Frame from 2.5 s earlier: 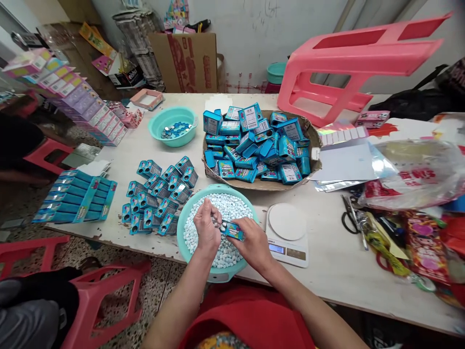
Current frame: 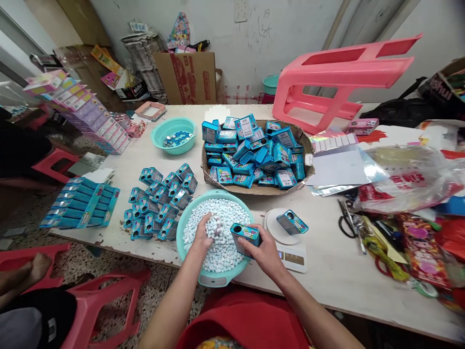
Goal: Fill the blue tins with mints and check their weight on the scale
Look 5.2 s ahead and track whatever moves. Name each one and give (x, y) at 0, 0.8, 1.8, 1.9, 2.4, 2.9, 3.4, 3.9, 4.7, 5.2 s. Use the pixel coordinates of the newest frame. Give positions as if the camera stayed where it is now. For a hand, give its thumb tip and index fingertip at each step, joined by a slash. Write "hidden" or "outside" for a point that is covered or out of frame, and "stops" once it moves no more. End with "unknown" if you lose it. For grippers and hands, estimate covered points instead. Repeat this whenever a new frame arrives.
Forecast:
blue mint tin: (246, 237) (225, 231) (226, 231) (228, 232) (226, 227) (240, 232) (228, 231) (227, 233) (228, 229) (228, 229)
right hand: (240, 239)/(245, 229) (221, 237)/(221, 226) (222, 235)/(222, 224) (223, 235)/(222, 224) (224, 235)/(225, 224) (236, 236)/(239, 224) (225, 236)/(226, 225) stops

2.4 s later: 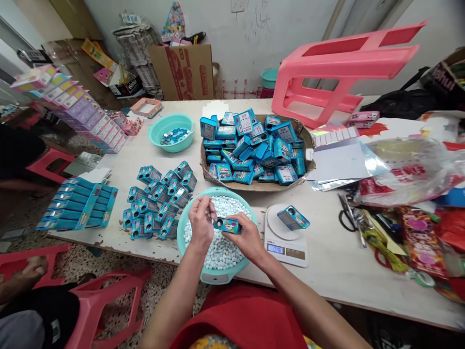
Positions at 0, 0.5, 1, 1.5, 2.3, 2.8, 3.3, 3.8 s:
blue mint tin: (227, 225) (242, 230) (229, 229) (229, 231) (229, 227) (229, 227) (258, 237) (309, 241)
left hand: (209, 198)/(212, 201) (230, 217)/(227, 217) (210, 205)/(209, 208) (210, 201)/(212, 207) (216, 198)/(217, 204) (227, 202)/(225, 206) (219, 205)/(219, 209) (297, 216)/(304, 207)
right hand: (226, 234)/(226, 222) (238, 235)/(241, 222) (227, 234)/(228, 223) (226, 234)/(225, 223) (226, 231)/(226, 220) (225, 234)/(226, 222) (255, 243)/(259, 229) (308, 245)/(313, 233)

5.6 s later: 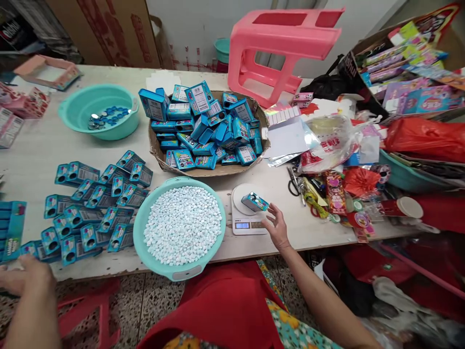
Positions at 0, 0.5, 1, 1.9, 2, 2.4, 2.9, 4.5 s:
blue mint tin: (255, 203) (254, 200) (204, 215) (209, 221) (211, 221) (217, 228) (215, 231) (253, 197)
right hand: (263, 220)/(271, 205) (253, 207)/(258, 203) (206, 219)/(202, 208) (208, 230)/(211, 217) (211, 231)/(213, 218) (217, 238)/(219, 225) (220, 240)/(218, 224) (256, 131)/(252, 134)

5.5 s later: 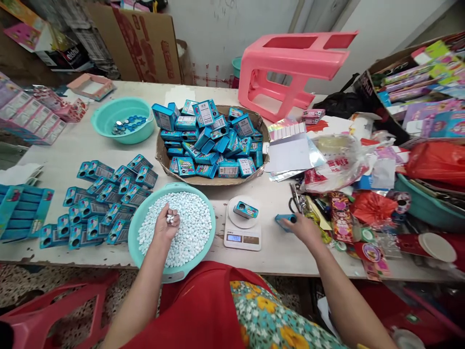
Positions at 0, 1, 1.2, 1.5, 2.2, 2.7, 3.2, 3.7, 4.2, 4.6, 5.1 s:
blue mint tin: (246, 210) (198, 218) (197, 218) (237, 215) (245, 213) stops
blue mint tin: (286, 222) (288, 226) (288, 226) (288, 226) (289, 225) (221, 212) (181, 221) (179, 218) (179, 216) (179, 218) (190, 214)
left hand: (170, 205)/(169, 213) (163, 193)/(175, 209) (161, 190)/(172, 208) (185, 211)/(180, 207) (185, 211)/(183, 214) (166, 209)/(169, 211) unknown
right hand: (284, 218)/(292, 221) (194, 223)/(193, 215) (193, 222)/(193, 214) (231, 215)/(233, 208) (287, 225)/(297, 217) (223, 215)/(227, 203) (176, 227)/(178, 216) (173, 226)/(176, 214) (173, 227)/(176, 214) (174, 225)/(176, 215) (187, 220)/(190, 207)

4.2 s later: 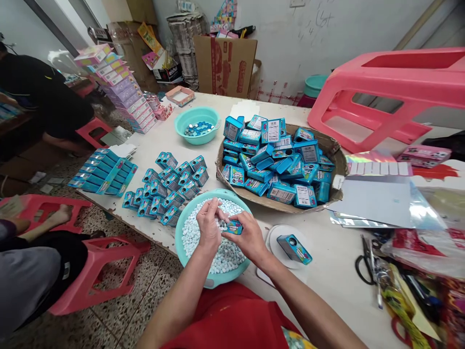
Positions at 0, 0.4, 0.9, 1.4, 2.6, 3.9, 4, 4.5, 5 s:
blue mint tin: (294, 249) (294, 249) (294, 249) (294, 249) (294, 249) (294, 249) (294, 249) (294, 249) (259, 235)
blue mint tin: (233, 227) (233, 228) (248, 231) (242, 231) (230, 233) (377, 272) (374, 280) (362, 288) (362, 288)
left hand: (216, 200)/(221, 206) (219, 199)/(223, 203) (237, 217)/(235, 213) (218, 211)/(218, 219) (210, 202)/(215, 210) (224, 221)/(222, 219) (227, 222)/(225, 218) (235, 227)/(233, 221) (235, 209)/(248, 215)
right hand: (223, 234)/(229, 223) (224, 233)/(228, 223) (241, 234)/(246, 222) (236, 234)/(240, 224) (224, 235)/(225, 226) (357, 268)/(370, 262) (358, 274)/(371, 271) (307, 263)/(329, 256) (259, 244)/(261, 232)

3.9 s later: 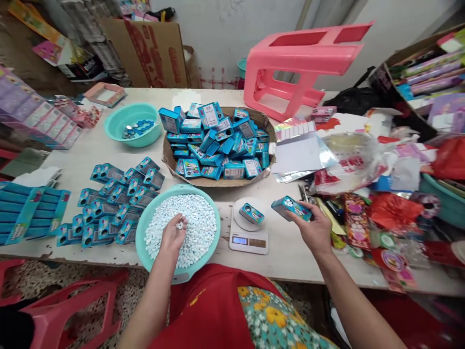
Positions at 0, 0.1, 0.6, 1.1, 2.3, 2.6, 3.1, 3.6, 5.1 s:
blue mint tin: (251, 214) (251, 214) (251, 214) (211, 216) (248, 210) (248, 209) (248, 209) (245, 207) hidden
blue mint tin: (292, 208) (297, 215) (290, 224) stops
left hand: (182, 216)/(180, 214) (186, 215)/(183, 212) (193, 217)/(190, 213) (182, 201)/(196, 202) (210, 223)/(207, 212) (201, 212)/(200, 207) (188, 212)/(190, 210) (186, 214)/(186, 212) unknown
right hand: (286, 211)/(295, 203) (292, 215)/(300, 209) (259, 223)/(273, 210) (210, 224)/(210, 212) (249, 215)/(255, 202) (275, 205)/(278, 200) (273, 210)/(274, 206) (242, 212)/(245, 204) (300, 220)/(307, 216)

